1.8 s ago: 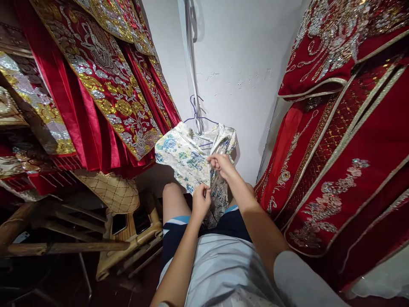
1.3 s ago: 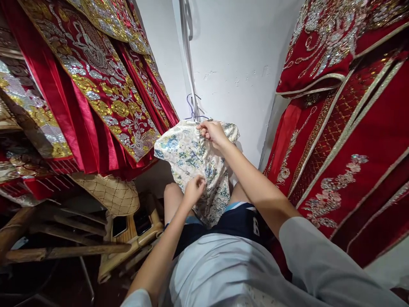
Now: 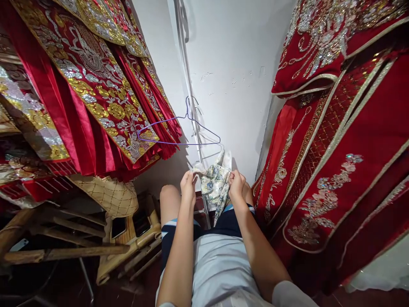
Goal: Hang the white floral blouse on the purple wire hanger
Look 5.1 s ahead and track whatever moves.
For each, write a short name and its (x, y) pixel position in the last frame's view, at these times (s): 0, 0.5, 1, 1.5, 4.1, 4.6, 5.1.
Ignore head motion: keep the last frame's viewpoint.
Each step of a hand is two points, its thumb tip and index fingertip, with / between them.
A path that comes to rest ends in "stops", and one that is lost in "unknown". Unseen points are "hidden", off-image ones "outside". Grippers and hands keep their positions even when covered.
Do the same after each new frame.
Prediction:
white floral blouse: (214, 183) (207, 200) (202, 180) (194, 171) (200, 156) (154, 207) (201, 167)
purple wire hanger: (182, 132) (182, 132) (182, 132) (182, 132) (176, 113) (146, 144) (201, 116)
left hand: (194, 171)/(195, 173) (203, 166)/(205, 160) (188, 186)/(177, 193) (155, 153)/(157, 159) (157, 126)/(160, 138) (165, 120)/(177, 136) (170, 142)/(184, 142)
right hand: (233, 169)/(234, 177) (200, 183)/(198, 177) (210, 141)/(207, 138) (210, 137)/(217, 140) (226, 91)/(218, 103) (193, 146)/(196, 146) (247, 121)/(247, 128)

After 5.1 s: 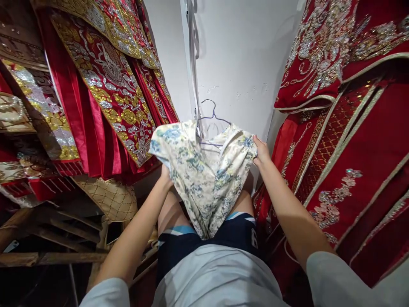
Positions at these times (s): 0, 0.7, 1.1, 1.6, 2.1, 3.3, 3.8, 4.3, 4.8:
white floral blouse: (204, 175) (201, 175) (202, 171) (199, 175) (202, 170) (199, 173) (216, 170) (213, 188) (208, 207)
purple wire hanger: (212, 128) (202, 138) stops
left hand: (176, 149)/(188, 149) (190, 177)/(185, 169) (199, 184)/(193, 177) (196, 187)/(179, 179) (211, 187)/(213, 187) (163, 133)/(166, 136) (192, 176)/(192, 178) (199, 171)/(202, 175) (205, 177)/(208, 180)
right hand: (251, 133)/(250, 139) (237, 136)/(236, 141) (216, 177)/(215, 182) (213, 185)/(215, 194) (211, 159)/(211, 162) (208, 169)/(210, 175) (225, 175)/(227, 181) (216, 183)/(222, 190) (206, 183)/(207, 180)

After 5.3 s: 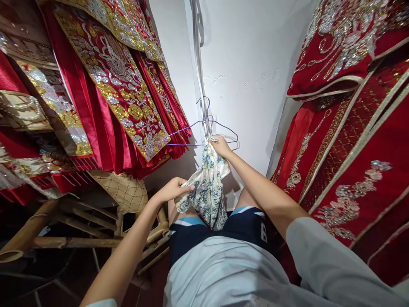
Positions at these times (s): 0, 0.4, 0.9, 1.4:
left hand: (195, 189)/(183, 194) (178, 170)/(173, 176) (164, 145)/(170, 145) (172, 142)/(172, 143)
right hand: (209, 141)/(207, 145) (225, 144)/(228, 149) (219, 145)/(226, 152) (216, 147)/(219, 154)

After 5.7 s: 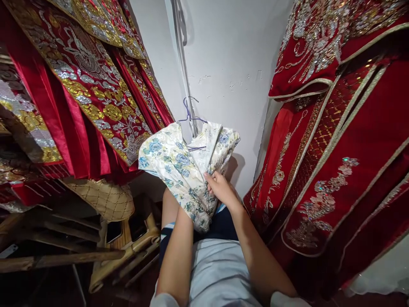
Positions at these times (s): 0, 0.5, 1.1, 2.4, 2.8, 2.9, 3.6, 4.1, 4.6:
white floral blouse: (190, 169) (186, 169) (189, 172) (193, 172) (189, 168) (189, 170) (205, 186) (208, 194) (189, 180)
right hand: (203, 174)/(209, 182) (196, 185)/(201, 196) (200, 182)/(202, 193) (192, 128)/(194, 135) (198, 158)/(202, 164) (197, 159)/(201, 165) (206, 170)/(209, 177) (207, 173)/(207, 170) (199, 141)/(199, 141)

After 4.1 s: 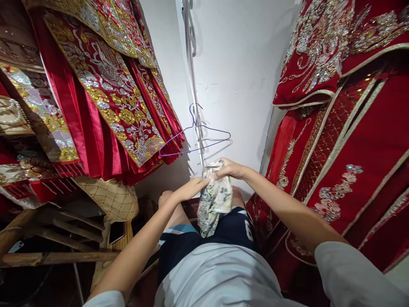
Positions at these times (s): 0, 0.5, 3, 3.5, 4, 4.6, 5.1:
white floral blouse: (214, 196) (195, 182) (195, 181) (170, 201) (201, 162) (195, 168) (197, 169)
purple wire hanger: (195, 139) (195, 139) (157, 136) (188, 150) (200, 129) stops
left hand: (210, 180)/(207, 188) (169, 166)/(166, 171) (167, 143)/(164, 147) (208, 151)/(208, 149) unknown
right hand: (214, 176)/(213, 173) (205, 145)/(205, 145) (200, 177)/(198, 171) (212, 181)/(214, 147) (218, 145)/(223, 124) (210, 172)/(209, 168) (205, 181)/(207, 182)

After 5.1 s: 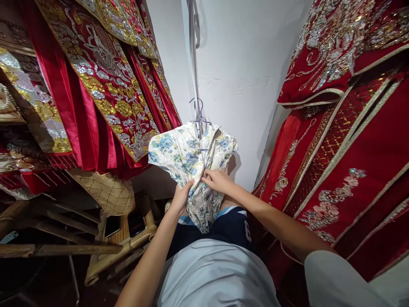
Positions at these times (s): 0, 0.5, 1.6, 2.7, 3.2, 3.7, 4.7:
white floral blouse: (195, 166) (196, 167) (195, 160) (202, 152) (191, 151) (203, 158) (201, 178)
left hand: (193, 180)/(189, 175) (196, 179)/(194, 174) (206, 180)/(207, 182) (204, 131)/(205, 132) (156, 129)/(158, 132) (168, 163)/(170, 167) (220, 174)/(223, 183)

